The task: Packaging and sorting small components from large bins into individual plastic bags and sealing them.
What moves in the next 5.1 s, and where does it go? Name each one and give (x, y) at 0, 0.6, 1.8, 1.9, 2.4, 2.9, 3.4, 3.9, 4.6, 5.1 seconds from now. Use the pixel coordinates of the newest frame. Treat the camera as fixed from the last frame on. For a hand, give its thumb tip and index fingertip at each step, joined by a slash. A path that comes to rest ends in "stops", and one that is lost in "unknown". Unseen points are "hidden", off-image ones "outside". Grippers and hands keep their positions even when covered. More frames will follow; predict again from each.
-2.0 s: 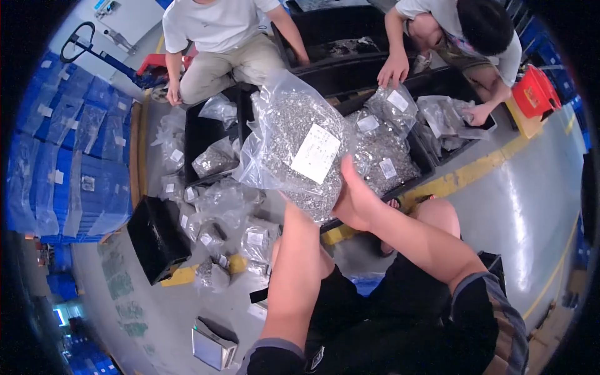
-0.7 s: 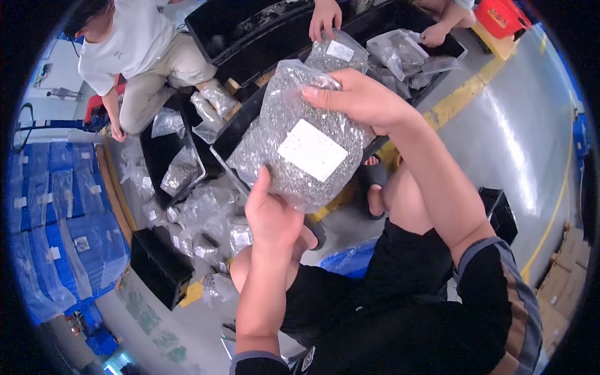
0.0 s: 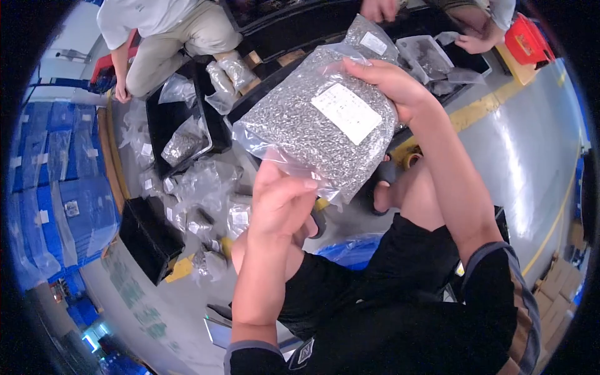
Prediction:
large labeled bag of metal parts: (319, 127) (320, 110) (322, 105) (319, 105) (292, 91) (310, 85) (319, 84) stops
left hand: (311, 183)/(302, 126) (298, 152)/(296, 128) (299, 132)/(296, 109) (299, 127)/(295, 106) (260, 98)/(255, 87) (269, 88)/(266, 77) (281, 80)/(283, 73) (282, 78)/(286, 74) (283, 79)/(284, 75) (284, 82)/(285, 79)
right hand: (345, 61)/(327, 74) (356, 64)/(338, 75) (358, 67)/(338, 77) (353, 67)/(333, 75) (318, 94)/(308, 73) (335, 86)/(326, 64) (344, 79)/(336, 63) (349, 70)/(337, 60) (353, 63)/(336, 62) (356, 55)/(334, 62)

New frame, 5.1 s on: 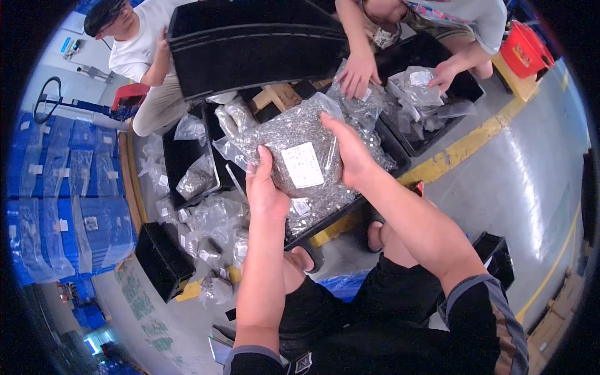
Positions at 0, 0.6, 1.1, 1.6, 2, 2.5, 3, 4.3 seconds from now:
large labeled bag of metal parts: (291, 148) (301, 162) (298, 162) (302, 157) (301, 155) (302, 157) (319, 151) (281, 132)
left hand: (261, 147)/(267, 140) (272, 157)/(286, 154) (269, 158)/(284, 152) (284, 153)/(284, 148) (288, 155)/(284, 148) (292, 156)/(288, 149) (315, 152)/(309, 143) (258, 140)/(253, 126)
right hand: (325, 115)/(308, 122) (310, 135)/(305, 140) (313, 141)/(307, 139) (314, 139)/(308, 137) (315, 138)/(310, 136) (309, 143)/(307, 137) (331, 136)/(332, 125) (302, 116)/(295, 106)

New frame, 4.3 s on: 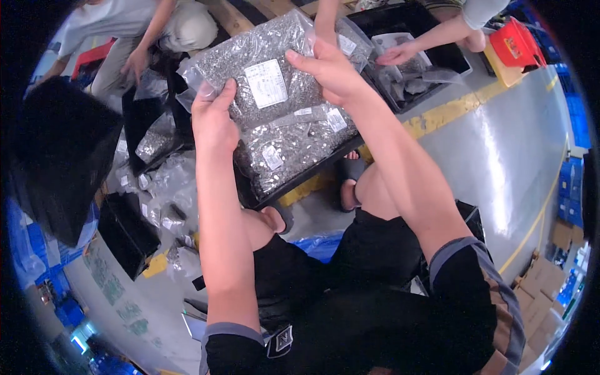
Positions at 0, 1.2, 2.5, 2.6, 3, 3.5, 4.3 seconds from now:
large labeled bag of metal parts: (258, 75) (267, 79) (253, 116) stops
small labeled bag of metal parts: hidden hidden (305, 82) (316, 82) (242, 82) (205, 215) (213, 210)
left hand: (233, 80)/(228, 66) (241, 79)/(236, 68) (287, 100)/(281, 98) (300, 83)/(296, 78) (198, 114)/(196, 107) (199, 233)/(199, 226) (220, 219)/(202, 222)
right hand: (288, 55)/(279, 46) (296, 63)/(291, 49) (301, 132)/(305, 123) (318, 103)/(318, 98) (268, 75)/(258, 82) (199, 206)/(204, 204) (206, 187)/(206, 172)

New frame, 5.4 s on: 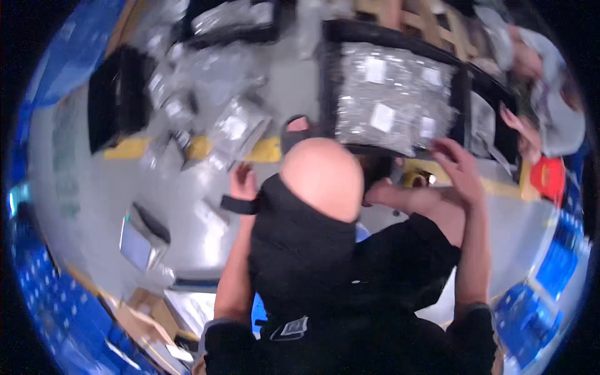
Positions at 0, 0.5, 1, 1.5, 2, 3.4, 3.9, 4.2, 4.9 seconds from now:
labeled bag of tiny metal rings: (378, 116) (378, 116) (366, 111) (359, 114) (371, 113) (439, 85) (481, 119) (477, 115) (469, 110)
left hand: (246, 171)/(239, 163) (375, 81)/(367, 73) (351, 101)/(336, 93) (339, 103)/(321, 101) (368, 104)/(362, 101) (422, 99)/(409, 107) (468, 99)/(454, 84) (469, 91)/(453, 72) (454, 81)/(439, 58)
right hand: (435, 153)/(431, 139) (412, 136)/(413, 129) (384, 123)/(390, 116) (386, 128)/(388, 134) (380, 122)/(379, 117) (443, 97)/(444, 88) (507, 143)/(498, 104) (502, 148)/(486, 102) (488, 139)/(482, 101)

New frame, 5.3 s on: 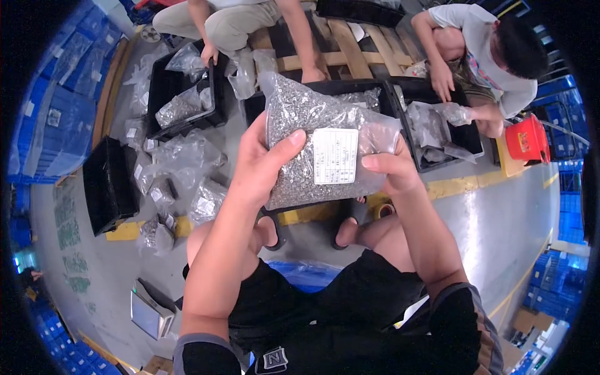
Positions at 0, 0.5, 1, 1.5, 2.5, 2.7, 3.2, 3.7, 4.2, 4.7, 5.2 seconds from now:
labeled bag of tiny metal rings: (325, 148) (247, 241) (265, 263) (270, 236) (280, 210) (278, 218) (281, 217) (286, 216) (286, 215) (286, 202) (307, 162)
left hand: (303, 132)/(299, 109) (215, 251)/(214, 212) (246, 245)/(250, 231) (247, 208)/(253, 197) (263, 189)/(268, 175) (266, 192)/(275, 177) (268, 187)/(278, 178) (272, 188)/(281, 177) (260, 199)/(265, 187) (262, 189)/(265, 178) (285, 159)/(279, 153)
right hand: (368, 164)/(348, 129) (269, 249)/(255, 223) (280, 284)/(269, 259) (283, 260)/(274, 236) (308, 224)/(298, 211) (319, 229)/(308, 214) (321, 227)/(310, 214) (323, 228)/(312, 214) (309, 231)/(297, 225) (306, 209)/(297, 202) (327, 152)/(327, 141)

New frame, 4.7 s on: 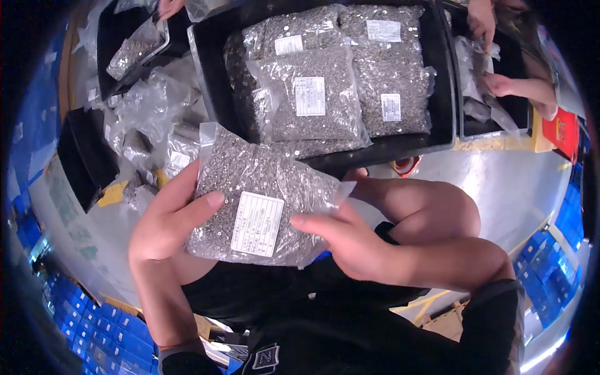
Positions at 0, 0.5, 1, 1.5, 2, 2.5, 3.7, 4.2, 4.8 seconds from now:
labeled bag of tiny metal rings: (262, 206) (308, 117) (309, 87) (315, 89) (342, 89) (338, 86) (354, 92) (350, 94) (350, 94)
left hand: (220, 194)/(229, 158) (263, 112)/(256, 98) (283, 101)/(257, 101) (284, 93)/(277, 92) (336, 91)/(326, 89) (319, 77)/(300, 79) (336, 98)/(321, 62) (339, 103)/(325, 57) (330, 91)/(314, 58)
right hand: (295, 218)/(282, 190) (334, 99)/(335, 76) (324, 107)/(343, 100) (324, 92)/(339, 96) (362, 90)/(364, 84) (361, 76)/(360, 74) (337, 100)/(349, 90) (337, 82)/(351, 87) (346, 69)/(367, 62)

